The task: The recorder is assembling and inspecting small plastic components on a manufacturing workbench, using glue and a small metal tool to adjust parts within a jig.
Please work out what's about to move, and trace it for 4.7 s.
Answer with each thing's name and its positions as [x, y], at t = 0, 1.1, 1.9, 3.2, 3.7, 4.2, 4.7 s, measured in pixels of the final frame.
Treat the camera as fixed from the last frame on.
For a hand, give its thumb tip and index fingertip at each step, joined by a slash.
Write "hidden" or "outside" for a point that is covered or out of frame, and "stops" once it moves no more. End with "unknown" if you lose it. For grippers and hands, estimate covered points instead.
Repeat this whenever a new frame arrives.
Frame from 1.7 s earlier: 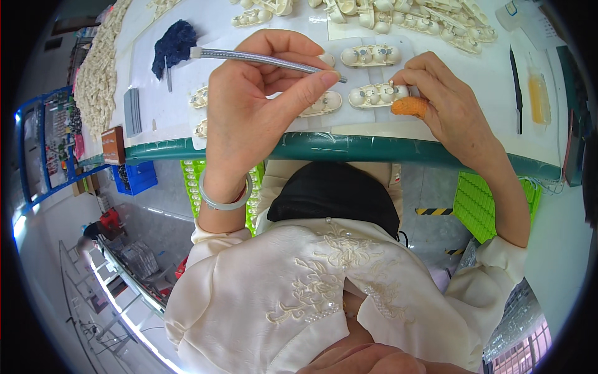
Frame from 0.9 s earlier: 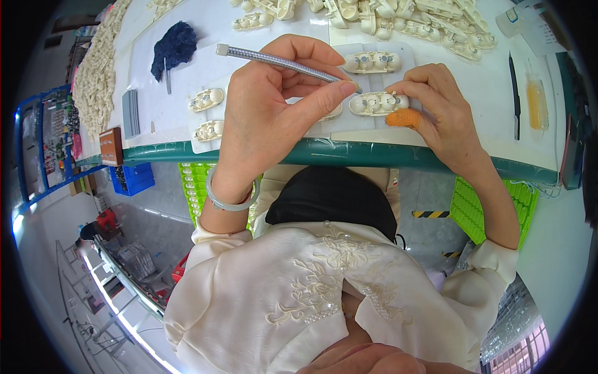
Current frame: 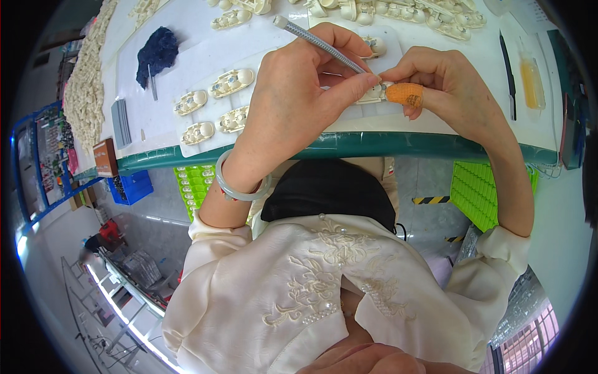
long thin silver rod: [325, 47] [343, 43] [330, 47] [224, 85] [319, 48] [320, 53] [243, 85]
left hand: [371, 85]/[359, 57] [365, 83]/[366, 69] [362, 85]/[349, 66] [281, 91]/[264, 69] [354, 87]/[347, 73] [346, 88]/[343, 80] [290, 99]/[281, 86]
right hand: [409, 93]/[388, 81] [387, 85]/[383, 82] [384, 78]/[377, 78] [368, 83]/[367, 82] [376, 84]/[367, 86] [369, 77]/[366, 86] [388, 76]/[370, 77]

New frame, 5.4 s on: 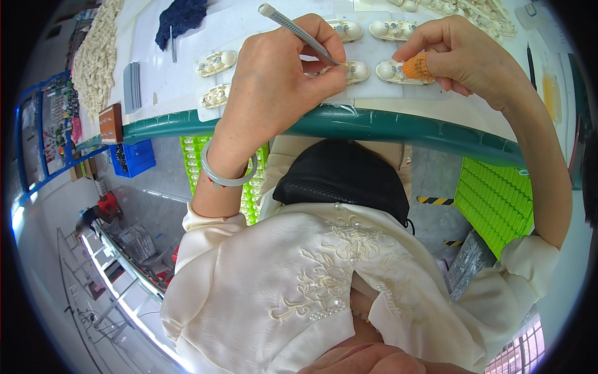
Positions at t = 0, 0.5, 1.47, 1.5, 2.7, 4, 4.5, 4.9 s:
long thin silver rod: [300, 34] [298, 38] [283, 46] [286, 45] [248, 57] [233, 58] [248, 44] [256, 53]
left hand: [339, 69]/[329, 62] [337, 70]/[330, 62] [320, 72]/[311, 64] [321, 72]/[311, 65] [304, 70]/[298, 66] [266, 68]/[259, 61] [272, 66]/[267, 54] [277, 77]/[272, 70]
right hand: [430, 68]/[405, 61] [366, 55]/[363, 57] [369, 58]/[362, 62] [369, 58]/[362, 62] [331, 59]/[342, 74] [352, 64]/[348, 65] [356, 62]/[350, 65] [357, 66]/[346, 61]

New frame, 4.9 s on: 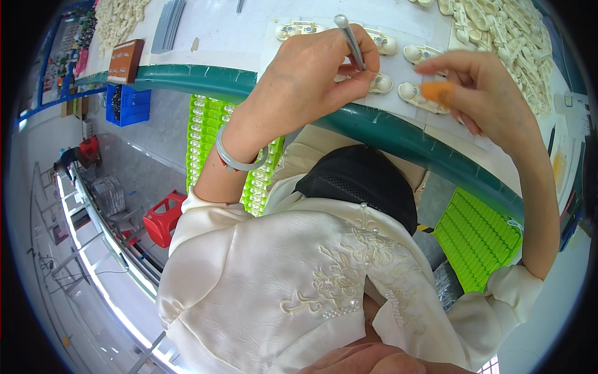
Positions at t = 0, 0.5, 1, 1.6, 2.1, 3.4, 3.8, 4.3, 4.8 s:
long thin silver rod: [353, 43] [340, 49] [299, 42] [324, 49] [319, 53] [267, 52] [259, 50] [261, 44] [260, 55]
left hand: [364, 75]/[364, 66] [356, 79]/[359, 66] [331, 68]/[330, 44] [348, 75]/[346, 65] [344, 75]/[340, 64] [303, 68]/[297, 57] [296, 67]/[288, 54] [296, 62]/[290, 55] [295, 69]/[289, 61]
right hand: [440, 98]/[427, 88] [381, 76]/[381, 80] [387, 77]/[388, 79] [379, 75]/[377, 78] [375, 65]/[371, 69] [368, 72]/[367, 72] [365, 75]/[367, 74] [371, 75]/[369, 75] [332, 62]/[328, 57]

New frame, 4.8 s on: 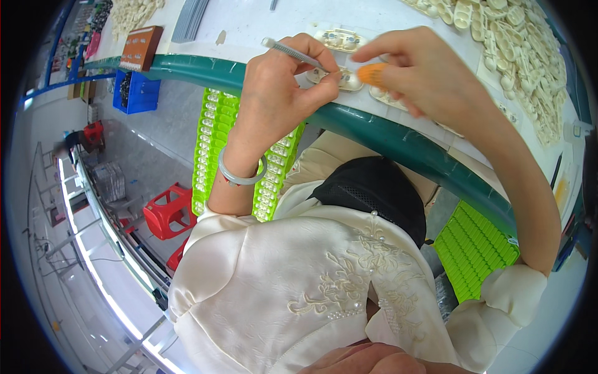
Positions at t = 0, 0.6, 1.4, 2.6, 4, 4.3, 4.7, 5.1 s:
long thin silver rod: [299, 56] [265, 50] [288, 53] [260, 15] [281, 5] stops
squeeze bottle of amber glue: [561, 190] [561, 190] [561, 190] [561, 190] [561, 190] [558, 192] [555, 194] [577, 236]
left hand: [335, 76]/[329, 66] [312, 59]/[303, 54] [322, 71]/[318, 65] [269, 11]/[270, 5] [297, 88]/[297, 77] [287, 84]/[293, 72] [295, 93]/[296, 73] [308, 99]/[303, 77]
right hand: [375, 76]/[368, 68] [343, 77]/[359, 75] [367, 66]/[360, 66] [340, 69]/[342, 74] [374, 118]/[367, 103] [570, 171]/[581, 168] [548, 196]/[562, 196] [570, 264]/[577, 217]

